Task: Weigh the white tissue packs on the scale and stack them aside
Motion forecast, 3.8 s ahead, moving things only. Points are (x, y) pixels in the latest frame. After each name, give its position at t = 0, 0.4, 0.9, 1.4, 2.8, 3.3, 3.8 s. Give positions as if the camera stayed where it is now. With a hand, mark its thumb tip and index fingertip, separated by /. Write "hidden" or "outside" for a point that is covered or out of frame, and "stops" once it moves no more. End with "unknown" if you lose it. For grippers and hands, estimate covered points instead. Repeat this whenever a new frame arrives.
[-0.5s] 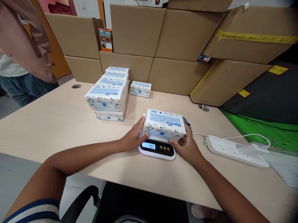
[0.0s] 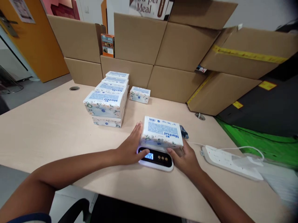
white tissue pack: (162, 133) (155, 81) (136, 84) (138, 86) (143, 85) stops
white tissue pack: (104, 103) (104, 103) (104, 103) (104, 103) (159, 129) (165, 129) (165, 129)
right hand: (167, 146)/(171, 133) (155, 91)/(158, 87) (140, 93)/(139, 83) (144, 95)/(139, 87) (166, 139)/(175, 128) (179, 148)/(193, 130) (184, 147)/(198, 130)

